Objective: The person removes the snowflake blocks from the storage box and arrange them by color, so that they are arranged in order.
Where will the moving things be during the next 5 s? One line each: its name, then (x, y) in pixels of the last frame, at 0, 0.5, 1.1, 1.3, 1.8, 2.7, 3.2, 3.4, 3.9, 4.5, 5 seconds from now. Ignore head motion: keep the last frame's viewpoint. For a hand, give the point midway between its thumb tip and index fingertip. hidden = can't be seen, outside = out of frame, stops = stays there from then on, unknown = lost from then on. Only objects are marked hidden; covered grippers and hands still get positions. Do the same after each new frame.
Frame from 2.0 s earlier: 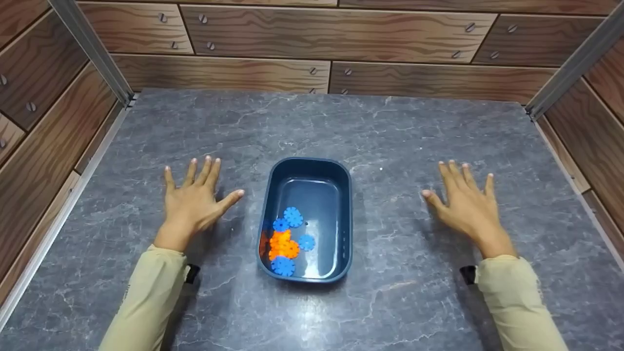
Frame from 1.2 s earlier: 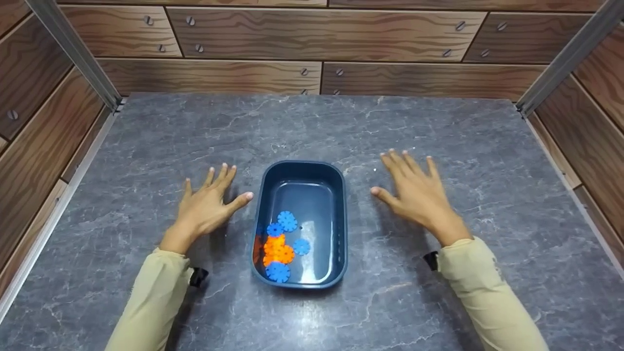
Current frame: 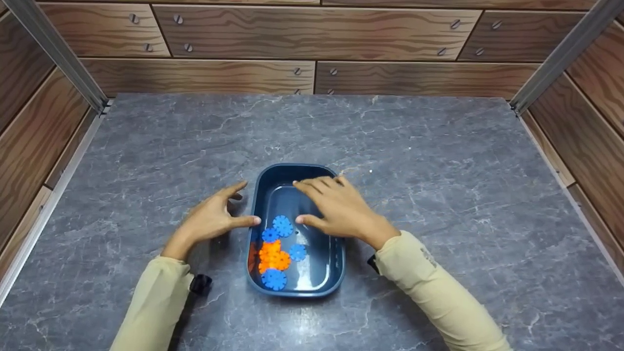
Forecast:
blue snowflake block: (297, 253) (297, 253) (297, 253) (297, 253) (297, 253) (297, 253) (294, 247) (293, 244) (299, 229) (317, 212) (336, 202)
right hand: (305, 204) (302, 231) (308, 252) (307, 254) (308, 254) (307, 255) (304, 250) (302, 246) (309, 233) (326, 217) (346, 207)

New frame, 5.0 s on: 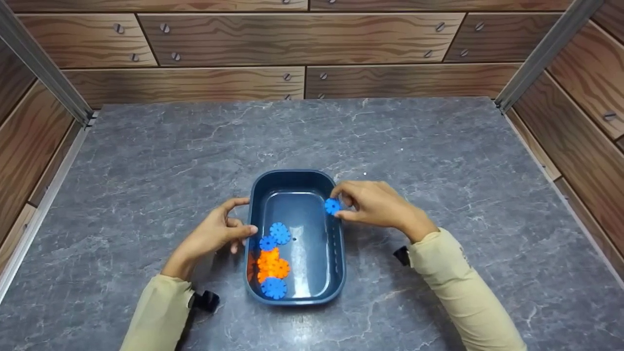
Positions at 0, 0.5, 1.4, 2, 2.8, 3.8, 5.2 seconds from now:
blue snowflake block: (332, 207) (353, 196) (362, 201) (360, 207) stops
right hand: (343, 210) (361, 200) (369, 205) (368, 211) (368, 211) (357, 188) (305, 209)

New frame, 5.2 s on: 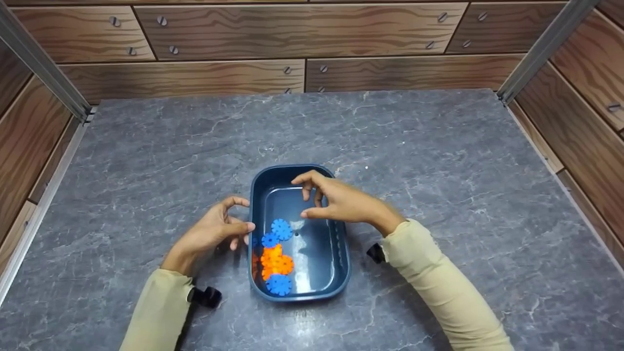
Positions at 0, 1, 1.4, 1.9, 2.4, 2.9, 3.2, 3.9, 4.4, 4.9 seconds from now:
blue snowflake block: (283, 231) (283, 231) (283, 231) (283, 231) (282, 231) (283, 232) (282, 232) (283, 225) (286, 218) (300, 207)
right hand: (307, 204) (289, 221) (290, 226) (292, 232) (292, 235) (292, 236) (291, 237) (290, 230) (295, 222) (309, 212)

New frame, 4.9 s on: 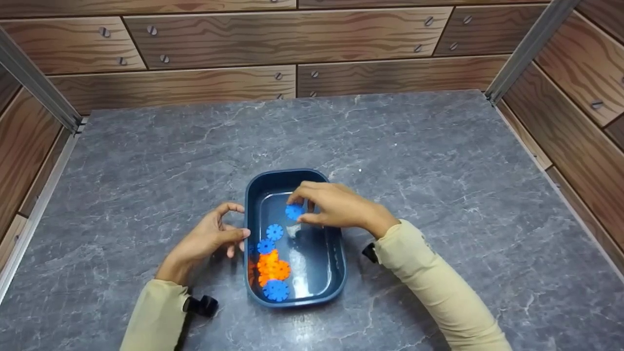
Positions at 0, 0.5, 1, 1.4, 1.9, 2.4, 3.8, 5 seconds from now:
blue snowflake block: (294, 212) (310, 200) (330, 190) (345, 186) (365, 186) (376, 193) (376, 200) (377, 202)
right hand: (304, 216) (318, 205) (337, 197) (352, 192) (371, 192) (382, 198) (384, 204) (382, 192)

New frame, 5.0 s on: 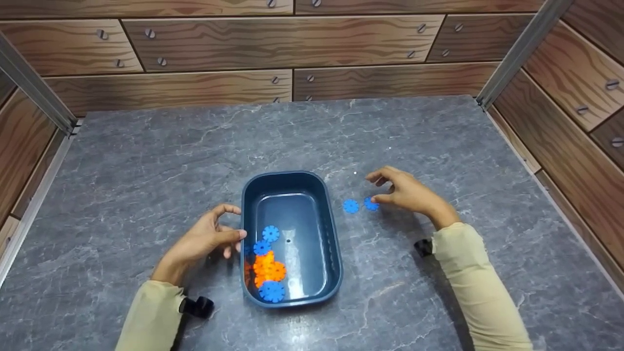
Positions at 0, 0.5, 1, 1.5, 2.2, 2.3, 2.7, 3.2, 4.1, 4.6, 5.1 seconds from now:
blue snowflake block: (271, 234) (271, 234) (271, 234) (271, 234) (271, 234) (271, 234) (271, 234) (271, 234) (271, 234) (271, 232) (272, 216)
right hand: (377, 194) (357, 194) (335, 195) (312, 201) (285, 215) (283, 217) (279, 223) (281, 230) (280, 238) (280, 236) (281, 221)

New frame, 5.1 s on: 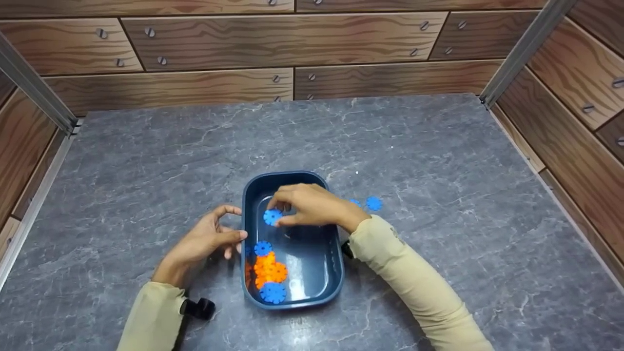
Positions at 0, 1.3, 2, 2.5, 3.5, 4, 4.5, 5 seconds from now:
blue snowflake block: (273, 216) (357, 181) (392, 185) (397, 194) (394, 202) stops
right hand: (282, 221) (364, 188) (398, 191) (405, 200) (402, 205) (400, 204) (401, 203) (398, 196)

